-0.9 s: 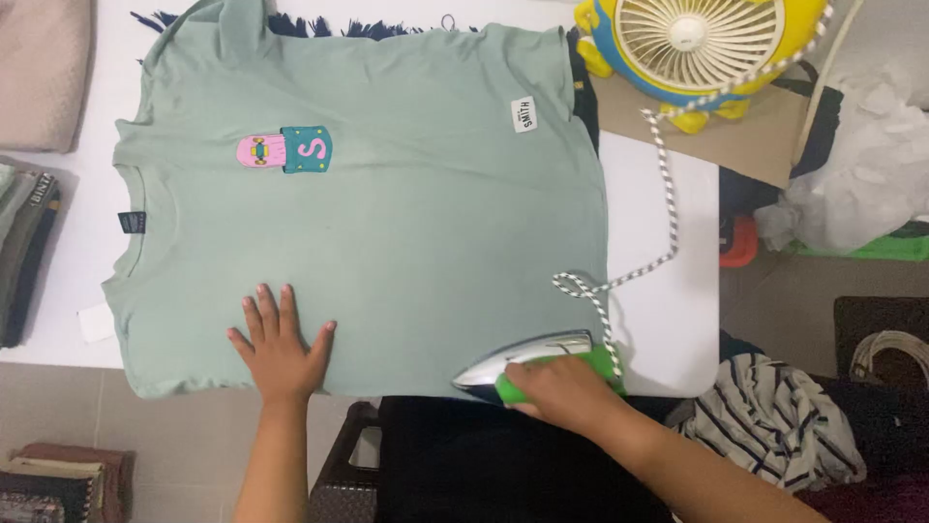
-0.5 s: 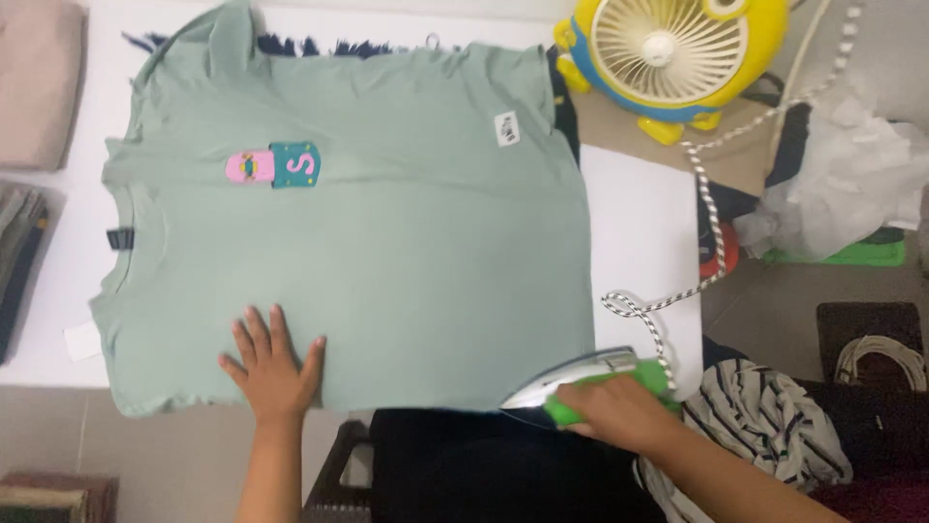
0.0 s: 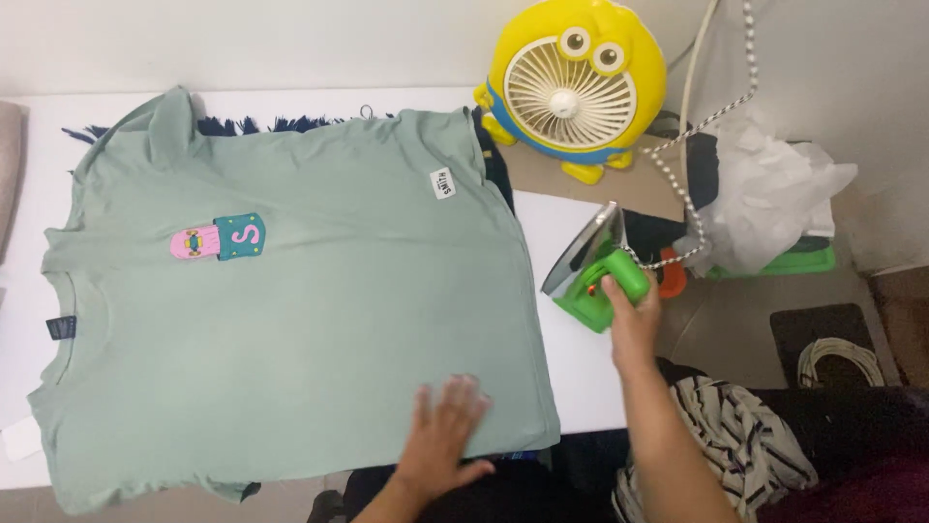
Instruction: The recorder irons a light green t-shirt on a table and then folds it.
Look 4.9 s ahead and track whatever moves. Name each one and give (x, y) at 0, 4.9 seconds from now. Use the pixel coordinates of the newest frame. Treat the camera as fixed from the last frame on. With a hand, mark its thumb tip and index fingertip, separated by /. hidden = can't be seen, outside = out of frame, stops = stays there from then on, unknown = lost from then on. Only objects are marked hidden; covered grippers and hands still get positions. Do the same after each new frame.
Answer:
light green t-shirt: (298, 308) (277, 317)
green clothes iron: (592, 272) (614, 279)
left hand: (488, 455)/(472, 389) (469, 166)/(486, 152)

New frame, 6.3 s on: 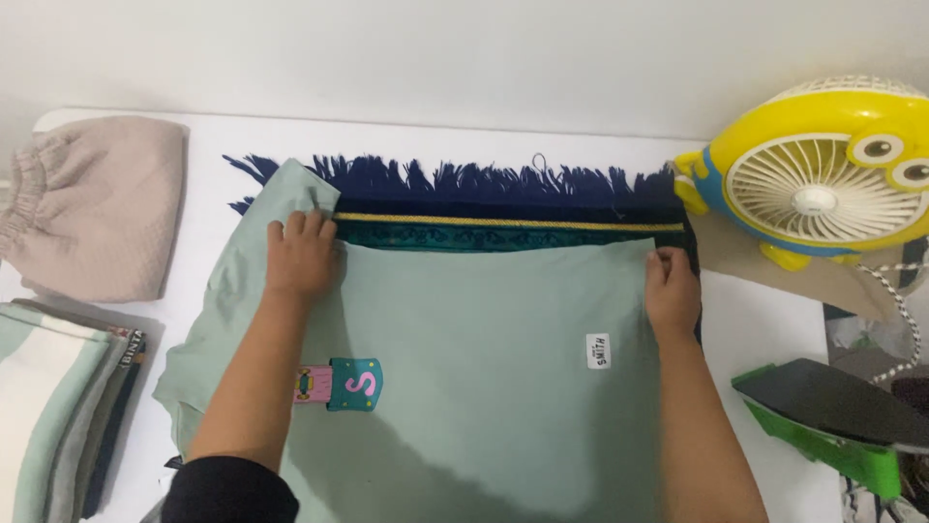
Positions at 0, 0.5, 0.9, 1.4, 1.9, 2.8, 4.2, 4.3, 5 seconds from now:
light green t-shirt: (428, 421) (416, 396) (419, 404) (418, 401) (423, 410) (410, 406) (454, 450) stops
left hand: (333, 252)/(328, 228) (463, 469)/(447, 412) outside/(525, 476) outside/(504, 478) (430, 407)/(416, 360) (529, 514)/(506, 458) outside/(663, 495) outside/(661, 487) (679, 339)/(634, 275)
right hand: (654, 258)/(663, 255) (656, 420)/(651, 412) (661, 480)/(652, 461) (654, 509)/(649, 503) outside/(670, 520) outside/(651, 520) (613, 321)/(631, 277) (620, 318)/(640, 276) outside/(831, 513)

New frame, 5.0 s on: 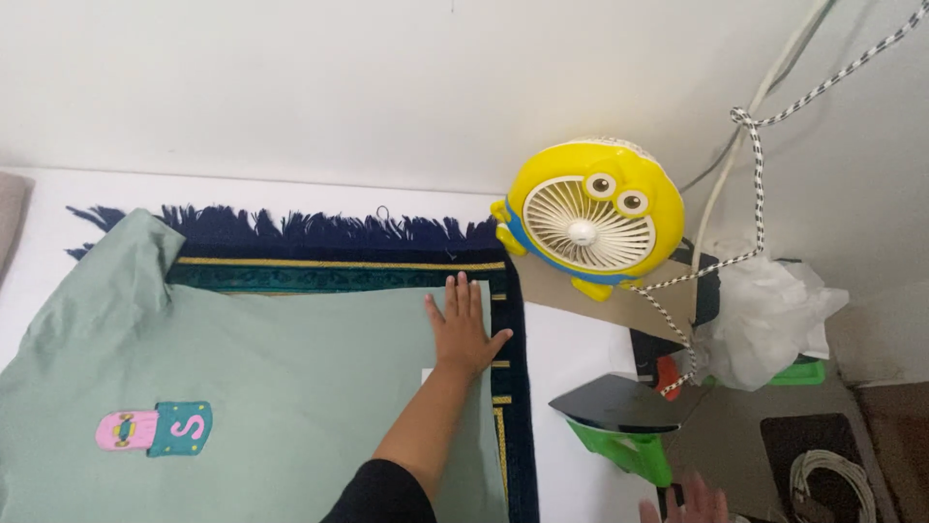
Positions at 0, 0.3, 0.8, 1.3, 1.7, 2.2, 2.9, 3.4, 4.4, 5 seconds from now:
light green t-shirt: (269, 443) (269, 443) (269, 443) (269, 443) (269, 443) (269, 443) (269, 443) (269, 443) (269, 443) (294, 411)
green clothes iron: (621, 423) (633, 406) (481, 380) (471, 324) (464, 314) (470, 295) (476, 307) (425, 351) (376, 294) (333, 263)
left hand: (510, 332)/(472, 280) (501, 365)/(485, 313) (349, 347)/(329, 301) (342, 351)/(327, 302) (341, 351)/(325, 300) (341, 350)/(326, 300) (340, 350)/(324, 300) (341, 348)/(324, 300) (216, 288)/(217, 239) (181, 256)/(192, 256)
right hand: (635, 515)/(670, 490) (645, 433)/(654, 428) (481, 360)/(513, 352) (487, 319)/(515, 325) (486, 313)/(513, 317) (489, 301)/(516, 303) (487, 307)/(513, 306) (441, 351)/(468, 332) (444, 319)/(478, 295) (414, 303)/(441, 275)

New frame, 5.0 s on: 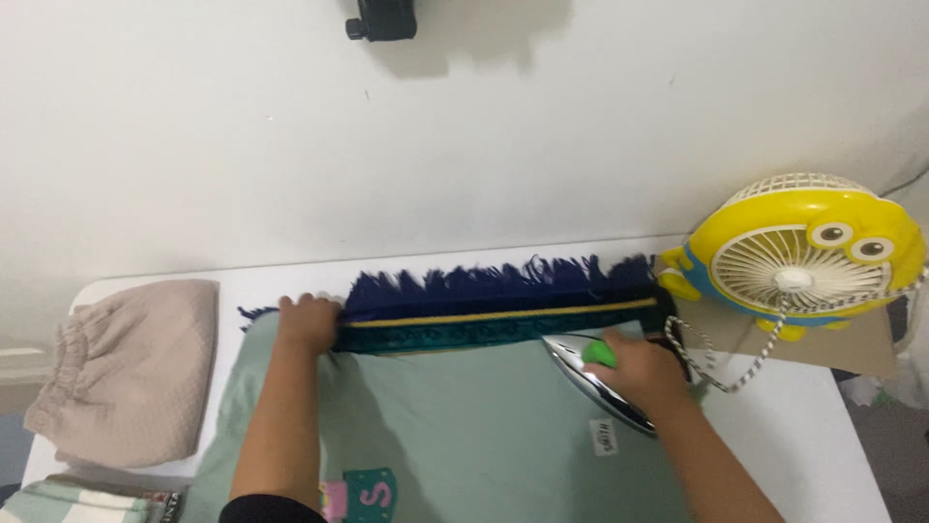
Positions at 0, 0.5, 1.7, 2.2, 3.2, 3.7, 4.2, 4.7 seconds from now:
light green t-shirt: (450, 477) (428, 475) stops
green clothes iron: (610, 378) (581, 359) (494, 383) (448, 361) (374, 351) (426, 409) (381, 426) (405, 359)
left hand: (329, 322)/(336, 320) (374, 345)/(357, 298) (386, 457)/(355, 402) (373, 445)/(349, 399) (303, 352)/(305, 320) (337, 519)/(301, 470) outside/(268, 504) outside/(255, 521)
right hand: (586, 369)/(604, 335) (551, 355)/(582, 332) (468, 397)/(483, 367) (414, 360)/(437, 328) (341, 352)/(364, 324) (394, 408)/(416, 373) (353, 435)/(377, 402) (376, 354)/(406, 327)

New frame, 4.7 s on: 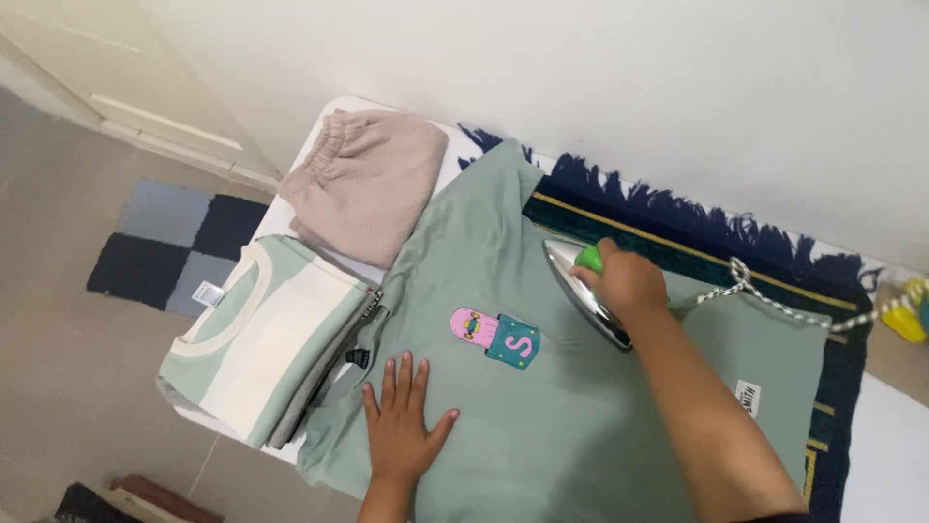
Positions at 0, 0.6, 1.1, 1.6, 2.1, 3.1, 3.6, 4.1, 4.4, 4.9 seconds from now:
green clothes iron: (595, 289) (632, 455) (636, 463) (622, 401) (601, 375) (723, 455) (748, 456) (687, 521) (688, 505) (592, 444)
left hand: (454, 410)/(422, 360) (476, 360)/(467, 321) (517, 230)/(518, 226) (524, 231)/(531, 208) (476, 377)/(465, 315) (475, 373)/(467, 315) (555, 486)/(552, 418) outside outside outside/(515, 482)
right hand: (570, 272)/(607, 261) (602, 457)/(629, 427) (603, 461)/(626, 441) (586, 399)/(612, 377) (567, 373)/(593, 340) (710, 429)/(738, 441) (740, 429)/(775, 434) outside/(662, 498) (661, 495)/(693, 479) (560, 437)/(592, 414)

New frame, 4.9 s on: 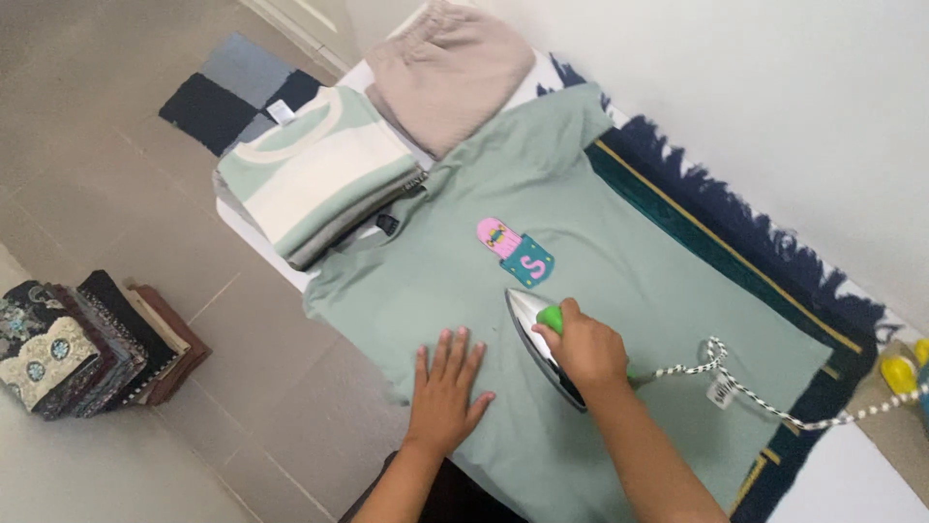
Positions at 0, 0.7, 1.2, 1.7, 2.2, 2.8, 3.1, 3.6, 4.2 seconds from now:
green clothes iron: (559, 344) (460, 256) (443, 232) (446, 244) (491, 272) (623, 370) (698, 450) outside outside
left hand: (491, 398)/(481, 348) (425, 308)/(391, 261) (424, 303)/(384, 255) (421, 301)/(382, 254) (417, 300)/(379, 253) (412, 303)/(377, 255) (552, 423)/(562, 359) outside/(659, 481) outside
right hand: (533, 329)/(569, 321) (451, 260)/(477, 243) (434, 233)/(464, 221) (437, 256)/(464, 238) (483, 271)/(516, 264) (603, 353)/(641, 352) (665, 418)/(698, 435) outside outside

